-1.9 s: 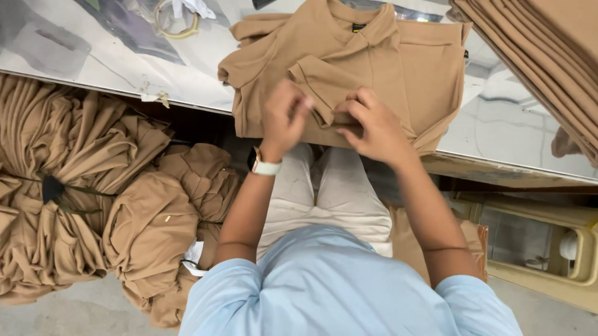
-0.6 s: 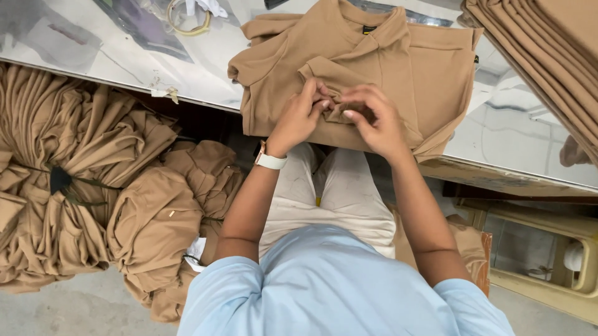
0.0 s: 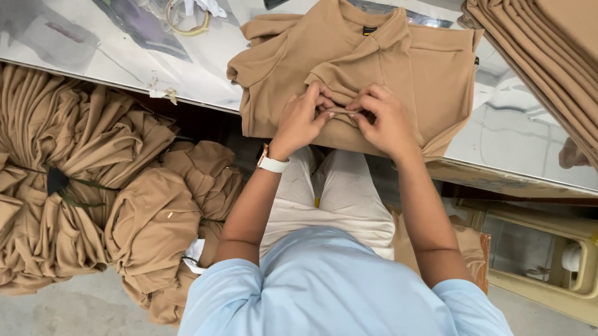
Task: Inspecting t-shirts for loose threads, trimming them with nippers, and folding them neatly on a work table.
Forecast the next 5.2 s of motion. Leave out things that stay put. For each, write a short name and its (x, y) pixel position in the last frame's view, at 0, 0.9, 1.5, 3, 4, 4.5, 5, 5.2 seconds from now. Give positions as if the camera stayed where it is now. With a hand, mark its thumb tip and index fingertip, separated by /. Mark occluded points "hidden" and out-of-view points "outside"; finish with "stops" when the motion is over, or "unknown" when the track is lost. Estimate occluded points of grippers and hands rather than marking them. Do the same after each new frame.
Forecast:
black thread nippers: (274, 3) (274, 3) (274, 3) (274, 3) (342, 77) (375, 112) (372, 131) (373, 136)
left hand: (333, 114)/(329, 97) (334, 115)/(331, 96) (327, 105)/(322, 95) (376, 111)/(372, 93) unknown
right hand: (353, 115)/(350, 110) (351, 113)/(350, 101) (443, 122)/(428, 139) (400, 122)/(384, 109) (393, 132)/(410, 113) (385, 134)/(382, 130) (387, 138)/(386, 141) (392, 137)/(389, 140)

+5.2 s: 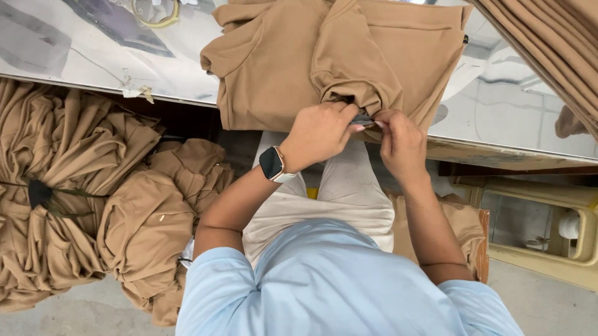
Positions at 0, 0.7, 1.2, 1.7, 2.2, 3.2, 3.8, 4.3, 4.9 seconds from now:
tan t-shirt: (335, 63) (335, 70) (361, 64) (344, 64) (337, 49) (345, 53) (357, 57) (346, 64) (343, 62)
black thread nippers: (361, 119) (268, 55) (148, 51) stops
left hand: (359, 127)/(351, 116) (272, 71)/(269, 52) (198, 18)/(203, 19) (254, 50)/(238, 39) outside outside (326, 14)/(331, 12) (312, 67)/(314, 63) (148, 57)/(132, 54)
right hand: (381, 120)/(378, 122) (396, 109)/(391, 101) (521, 65)/(506, 59) outside outside (276, 35)/outside (356, 94)/(347, 100) (365, 92)/(350, 90) (327, 103)/(326, 99)

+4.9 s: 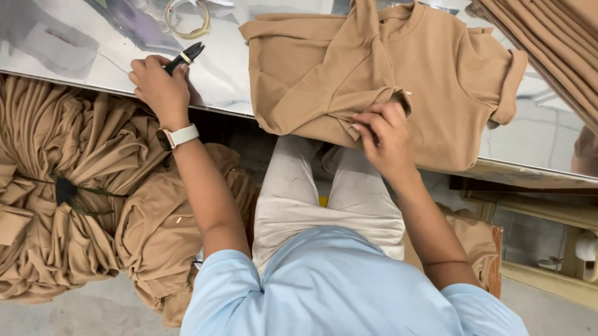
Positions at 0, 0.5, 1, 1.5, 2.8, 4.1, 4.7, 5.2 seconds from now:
tan t-shirt: (376, 82) (377, 83) (379, 81) (378, 83) (381, 88) (385, 87) (387, 87) (391, 88)
black thread nippers: (183, 59) (295, 70) (210, 57) (202, 68) stops
left hand: (181, 67)/(167, 64) (281, 81)/(286, 69) (227, 68)/(221, 52) (349, 125)/(341, 103) (295, 104)/(304, 93) (301, 109)/(312, 74) (324, 125)/(331, 90) (334, 127)/(340, 92)
right hand: (357, 121)/(356, 117) (381, 109)/(375, 113) (393, 119)/(377, 104) (372, 96)/(366, 88) (416, 116)/(399, 108) (437, 118)/(407, 94) (420, 117)/(434, 110) (406, 89)/(403, 94)

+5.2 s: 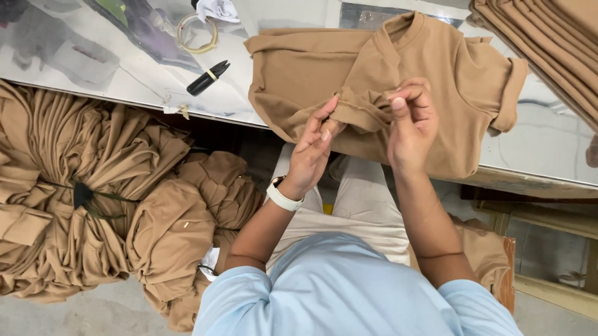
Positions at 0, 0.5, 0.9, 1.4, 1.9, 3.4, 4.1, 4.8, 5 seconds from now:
tan t-shirt: (381, 93) (376, 95) (369, 95) (371, 96) (371, 97) (406, 47) (410, 56) (415, 62) (416, 61)
black thread nippers: (207, 78) (207, 78) (207, 78) (236, 52) (319, 98) hidden (311, 113) (350, 88) (350, 90)
left hand: (328, 131)/(334, 98) (322, 126)/(327, 92) (318, 127)/(325, 97) (242, 60)/(228, 53) (324, 106)/(306, 97) unknown
right hand: (396, 94)/(394, 99) (399, 90)/(397, 96) (338, 93)/(339, 90) (334, 89)/(335, 97) (336, 91)/(338, 98) (551, 24)/(557, 6) (445, 75)/(441, 76) (371, 101)/(371, 97) (376, 91)/(376, 95)

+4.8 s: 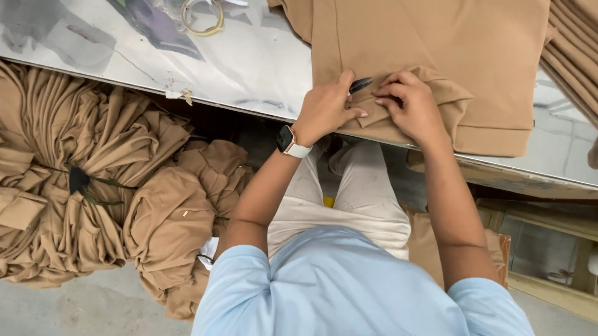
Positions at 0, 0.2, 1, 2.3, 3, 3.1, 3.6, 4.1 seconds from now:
black thread nippers: (358, 86) (358, 86) (327, 117) (311, 94) (335, 110) (330, 108) (331, 115) (336, 115)
left hand: (361, 115)/(352, 88) (360, 116)/(352, 88) (335, 129)/(321, 116) (325, 105)/(314, 102) (341, 115)/(329, 111) (339, 115)/(324, 109) (323, 123)/(326, 116) (338, 124)/(333, 115)
right hand: (377, 99)/(378, 95) (383, 89)/(383, 93) (360, 132)/(362, 116) (347, 118)/(353, 112) (374, 96)/(379, 97) (379, 94)/(383, 97) (352, 115)/(352, 112) (359, 109)/(359, 111)

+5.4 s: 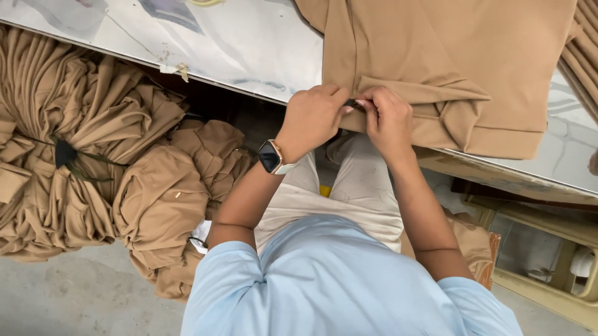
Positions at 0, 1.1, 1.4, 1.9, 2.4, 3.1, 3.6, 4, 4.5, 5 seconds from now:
tan t-shirt: (441, 58) (441, 54) (442, 53) (443, 47) (414, 55) (409, 61) (409, 61) (407, 61) (410, 66) (412, 69)
black thread nippers: (351, 104) (346, 96) (349, 97) (331, 69) (248, 91) (248, 82) (249, 80) (244, 57) (260, 46) (270, 39)
left hand: (347, 108)/(342, 104) (348, 107)/(336, 96) (347, 111)/(342, 94) (346, 72)/(342, 59) (253, 82)/(251, 79) (253, 78)/(259, 73) (255, 73)/(260, 74) (260, 57)/(261, 53) (277, 47)/(270, 44) (282, 42)/(271, 40)
right hand: (364, 96)/(363, 101) (381, 94)/(377, 98) (413, 88)/(400, 96) (437, 125)/(475, 101) (512, 141)/(546, 147) (507, 162)/(511, 161) (545, 165)/(535, 164) (500, 128)/(495, 133) (518, 115)/(524, 117) (544, 126)/(543, 117)

